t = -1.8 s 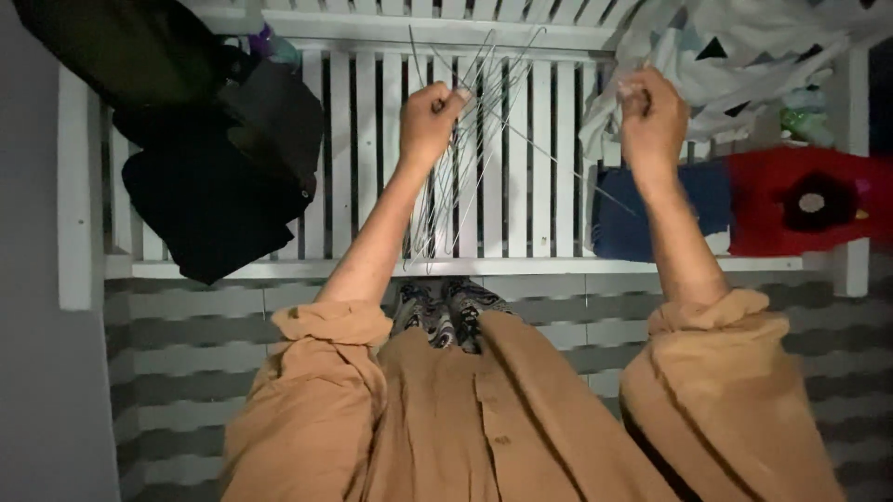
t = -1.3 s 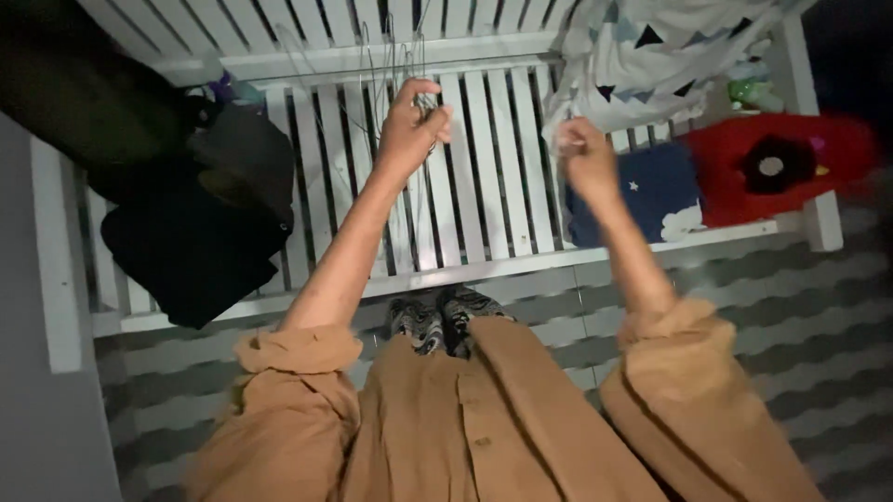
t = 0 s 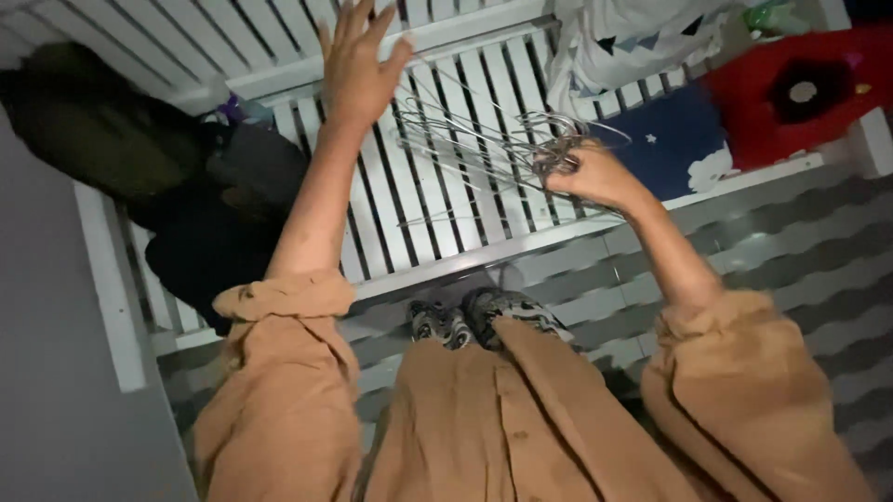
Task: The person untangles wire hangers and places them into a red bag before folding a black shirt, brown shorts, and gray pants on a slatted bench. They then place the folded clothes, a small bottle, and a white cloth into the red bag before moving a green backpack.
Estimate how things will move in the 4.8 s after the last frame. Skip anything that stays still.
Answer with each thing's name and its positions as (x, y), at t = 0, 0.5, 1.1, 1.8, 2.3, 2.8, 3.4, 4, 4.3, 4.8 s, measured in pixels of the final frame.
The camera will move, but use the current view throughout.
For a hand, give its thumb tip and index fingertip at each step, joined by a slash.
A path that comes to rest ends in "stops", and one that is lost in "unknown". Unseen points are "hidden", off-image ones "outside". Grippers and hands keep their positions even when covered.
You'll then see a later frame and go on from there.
bunch of wire hangers: (502, 156) (592, 182) (755, 213) (750, 161) (839, 107) (842, 76) (838, 40) (851, 36) stops
left hand: (409, 43)/(394, 10) (526, 116)/(506, 83) (699, 239)/(719, 174) (677, 158)/(683, 152) (770, 131)/(804, 72) (775, 137)/(791, 98) (777, 121)/(785, 92) (770, 115)/(777, 93) (764, 114)/(771, 92) (748, 104)/(748, 94)
right hand: (548, 180)/(550, 167) (636, 216)/(639, 200) (735, 199)/(749, 183) (786, 175)/(809, 135) (882, 97)/(880, 91) (820, 116)/(822, 113) (807, 80)/(812, 91) (789, 88)/(827, 66) (771, 106)/(809, 70) (760, 106)/(794, 70)

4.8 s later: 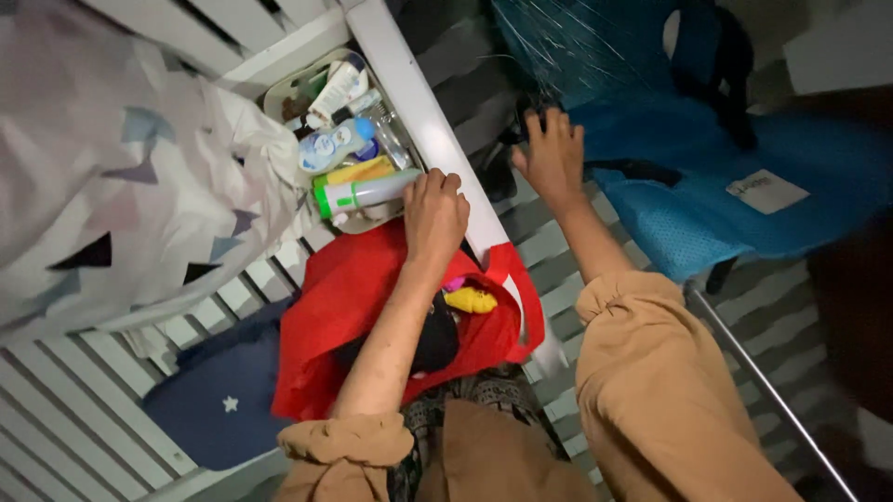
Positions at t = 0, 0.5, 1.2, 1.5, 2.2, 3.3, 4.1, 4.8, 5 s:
black shorts: outside outside outside outside outside outside outside outside (39, 393)
left hand: (461, 197)/(458, 184) (397, 267)/(387, 255) outside outside outside outside outside outside outside/(25, 385)
right hand: (518, 158)/(530, 108) (494, 226)/(482, 209) (336, 393)/(322, 389) (308, 366)/(312, 352) (56, 460)/(74, 446) outside outside outside outside

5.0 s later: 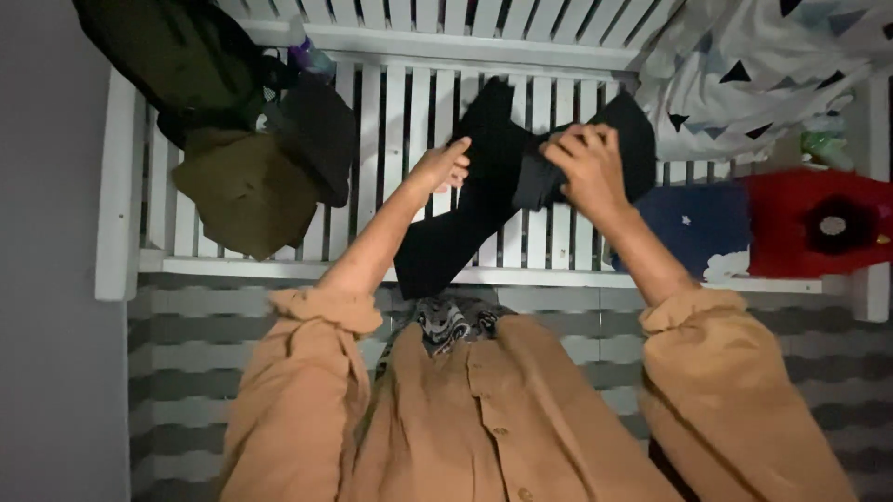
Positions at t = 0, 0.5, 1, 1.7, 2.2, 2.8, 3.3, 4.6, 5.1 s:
black shorts: (502, 174) (493, 210) (526, 82) (522, 130) (500, 130) (477, 77) (463, 74) (551, 128) (491, 95)
left hand: (469, 141)/(468, 166) (476, 130)/(472, 131) (528, 68)/(512, 66) (442, 135)/(423, 95) (503, 98)/(535, 92) outside outside (492, 62)/(483, 56) outside
right hand: (562, 181)/(544, 149) (535, 259)/(509, 233) (668, 73)/(644, 87) (628, 75)/(615, 29) (579, 167)/(583, 108) outside (515, 161)/(516, 144) (719, 52)/(688, 47) (574, 93)/(544, 87)

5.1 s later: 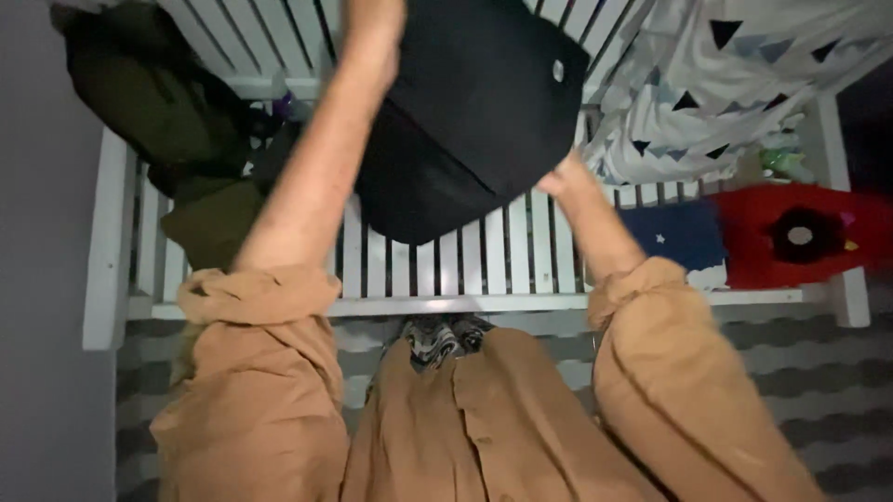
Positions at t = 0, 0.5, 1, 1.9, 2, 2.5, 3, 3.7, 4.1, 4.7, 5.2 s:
black shorts: (467, 119) (451, 83) (452, 100) (405, 131) (395, 125) (469, 26) outside outside outside (418, 50) (418, 50)
left hand: outside outside (386, 9)/(358, 13) (469, 81)/(475, 57) (468, 56)/(471, 34) (402, 18)/outside outside outside outside (279, 51)/(273, 23) (310, 248)/(294, 213)
right hand: (536, 112)/(509, 108) outside (566, 21)/outside (498, 90)/outside (489, 91)/outside outside outside outside outside (519, 4)/outside (413, 211)/(400, 196)

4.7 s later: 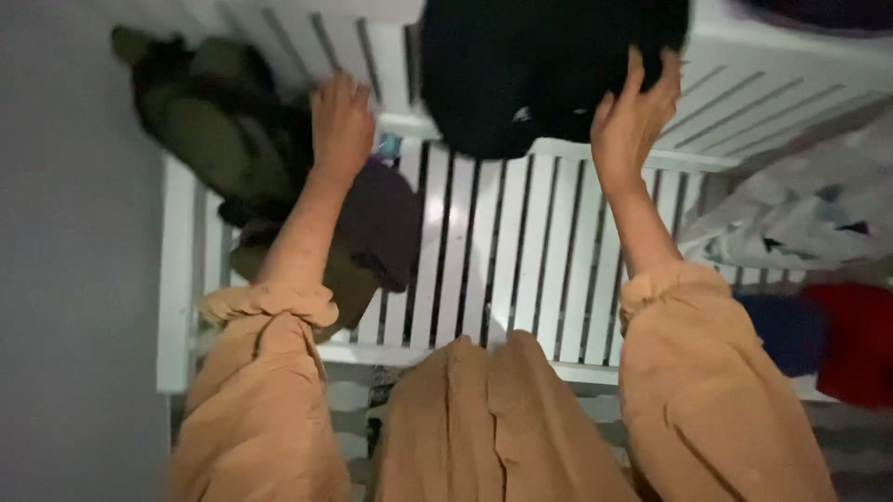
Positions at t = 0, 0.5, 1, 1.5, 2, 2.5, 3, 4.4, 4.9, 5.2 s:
brown shorts: (300, 279) (300, 279) (279, 287) (301, 393) (490, 336) (558, 377) (496, 326) (471, 15) outside outside
left hand: (364, 114)/(362, 89) (361, 288)/(350, 251) (360, 257)/(359, 258) (295, 227)/(286, 219) (395, 165)/(394, 154) (509, 207)/(549, 173) (407, 161)/(437, 168) outside outside (482, 4)/outside
right hand: (612, 94)/(624, 54) (468, 269)/(456, 253) (473, 281)/(467, 267) (474, 244)/(462, 209) (537, 192)/(523, 151) (529, 176)/(518, 154) (590, 176)/(595, 154) (557, 103)/(563, 71) outside outside

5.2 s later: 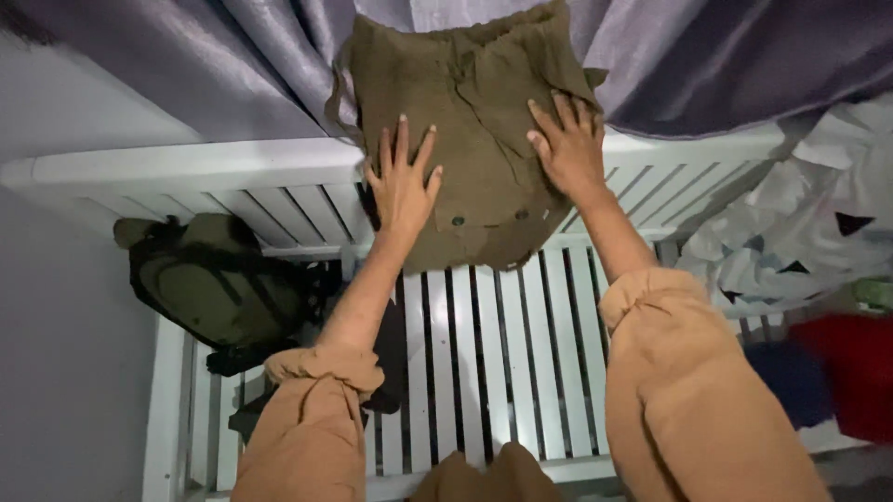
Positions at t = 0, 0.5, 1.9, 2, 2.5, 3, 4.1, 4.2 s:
brown shorts: (472, 139) (466, 150) (440, 380) stops
gray pants: (382, 360) (382, 360) (382, 360) (335, 445) (342, 472) (445, 333) (503, 322) (503, 321)
left hand: (439, 168)/(429, 127) (431, 137)/(428, 103) (335, 500)/(329, 468) (330, 497)/(326, 469) (354, 424)/(355, 405) unknown
right hand: (526, 136)/(528, 104) (526, 122)/(534, 109) (446, 457)/(436, 451) (446, 459)/(436, 452) (430, 468)/(412, 403) (512, 315)/(511, 288) (586, 308)/(583, 267) (588, 312)/(584, 265)

